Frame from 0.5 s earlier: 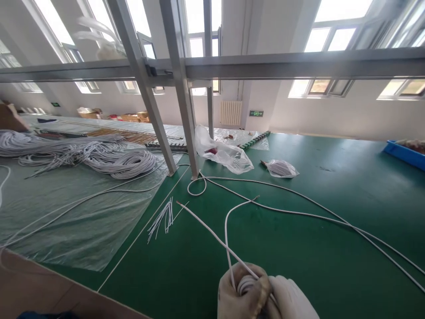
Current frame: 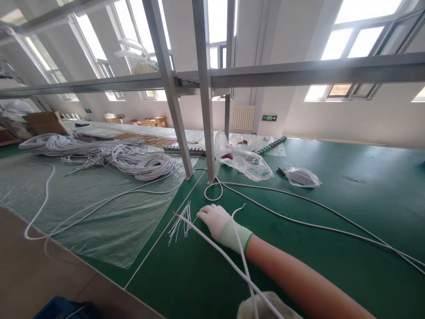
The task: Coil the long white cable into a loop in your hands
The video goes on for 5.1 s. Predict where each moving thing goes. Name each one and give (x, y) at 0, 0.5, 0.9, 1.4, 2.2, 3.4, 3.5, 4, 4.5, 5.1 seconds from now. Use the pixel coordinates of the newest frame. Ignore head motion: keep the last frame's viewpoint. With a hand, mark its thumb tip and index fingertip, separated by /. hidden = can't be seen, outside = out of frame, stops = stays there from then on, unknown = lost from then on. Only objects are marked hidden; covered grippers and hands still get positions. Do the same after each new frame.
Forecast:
coiled white cable: (275, 302) (270, 297) (262, 265) (292, 277) (304, 298) (301, 303) (302, 304) (303, 306) (301, 312) (302, 312)
white twist tie: (193, 222) (221, 229) (295, 266) (284, 254) (303, 280) (307, 277) (312, 284) (307, 290) (305, 292) (310, 298)
right hand: (212, 229)/(200, 218) (230, 244)/(234, 239) (304, 291)/(309, 301) (313, 287)/(312, 299) (299, 286)/(313, 292) (327, 260)/(310, 260) (322, 281)/(316, 280) (318, 291)/(316, 301) (313, 298)/(320, 305) outside

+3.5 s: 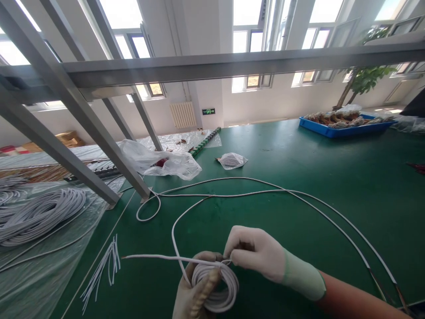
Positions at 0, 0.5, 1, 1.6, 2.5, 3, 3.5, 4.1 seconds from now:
coiled white cable: (216, 286) (215, 289) (220, 292) (219, 293) hidden hidden (224, 287) (232, 284)
white twist tie: (226, 261) (223, 268) (228, 267) (230, 271) hidden hidden (241, 271) (247, 271)
left hand: (220, 268)/(213, 257) (219, 267)/(215, 260) (215, 262)/(221, 260) (214, 258)/(221, 266) unknown
right hand: (228, 255)/(226, 256) (225, 267)/(230, 273) (230, 270)/(238, 271) (234, 293)/(245, 289) (235, 270)/(241, 274) (239, 226)/(244, 261) (247, 260)/(244, 259) (251, 265)/(260, 274)

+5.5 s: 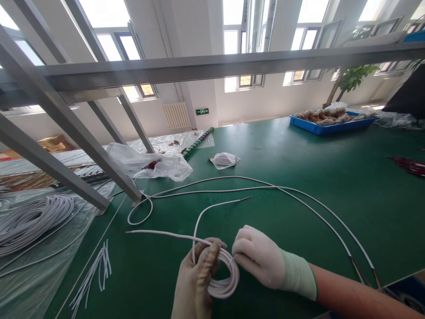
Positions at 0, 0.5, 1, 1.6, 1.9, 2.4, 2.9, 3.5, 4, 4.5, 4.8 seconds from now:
coiled white cable: hidden (214, 261) (223, 257) (227, 267) (226, 266) (222, 269) (204, 272) (211, 265) (210, 265) (201, 266) (202, 259)
white twist tie: (232, 259) (228, 246) hidden hidden hidden hidden hidden hidden hidden (207, 287) (210, 278)
white twist tie: hidden hidden hidden hidden hidden hidden hidden (97, 268) (129, 256) (172, 241) (213, 268)
right hand: (233, 255)/(234, 260) (237, 244)/(238, 254) (225, 267)/(227, 262) (231, 255)/(224, 256) (230, 247)/(222, 260) (224, 245)/(214, 255) (202, 259)/(201, 251) (119, 269)/(105, 275) (136, 267)/(136, 263) (190, 233)/(185, 240) (224, 275)/(217, 290)

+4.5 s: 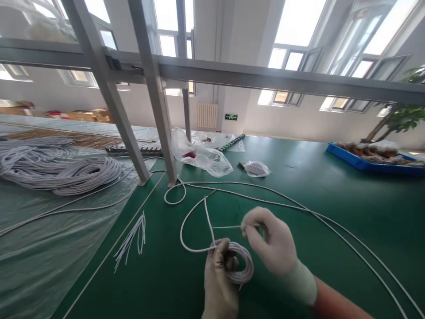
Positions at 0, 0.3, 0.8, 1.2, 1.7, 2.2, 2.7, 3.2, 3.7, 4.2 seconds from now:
coiled white cable: (235, 262) (236, 257) (253, 261) (252, 260) (250, 262) (253, 267) (256, 281) (253, 285) (255, 290) (263, 304)
white twist tie: (241, 285) (243, 278) hidden hidden hidden hidden (262, 305) (260, 311) (260, 317) hidden
white twist tie: (229, 228) (260, 269) (254, 244) (254, 242) (251, 242) (262, 247) (260, 257) (259, 256) (257, 265) (267, 276)
left hand: (222, 241)/(226, 239) (228, 251)/(228, 235) (246, 244)/(247, 241) (248, 242)/(250, 242) (254, 249)/(251, 252) (255, 255)/(250, 262) (262, 257)/(253, 259) (263, 261)/(248, 260) (265, 269)/(250, 258) (272, 276)/(259, 275)
right hand: (246, 226)/(243, 231) (271, 280)/(267, 291) (270, 260)/(261, 262) (267, 257)/(258, 246) (263, 255)/(257, 256) (262, 264)/(267, 266) (262, 258)/(259, 262) (271, 251)/(258, 233) (260, 270)/(256, 264) (274, 292)/(262, 279)

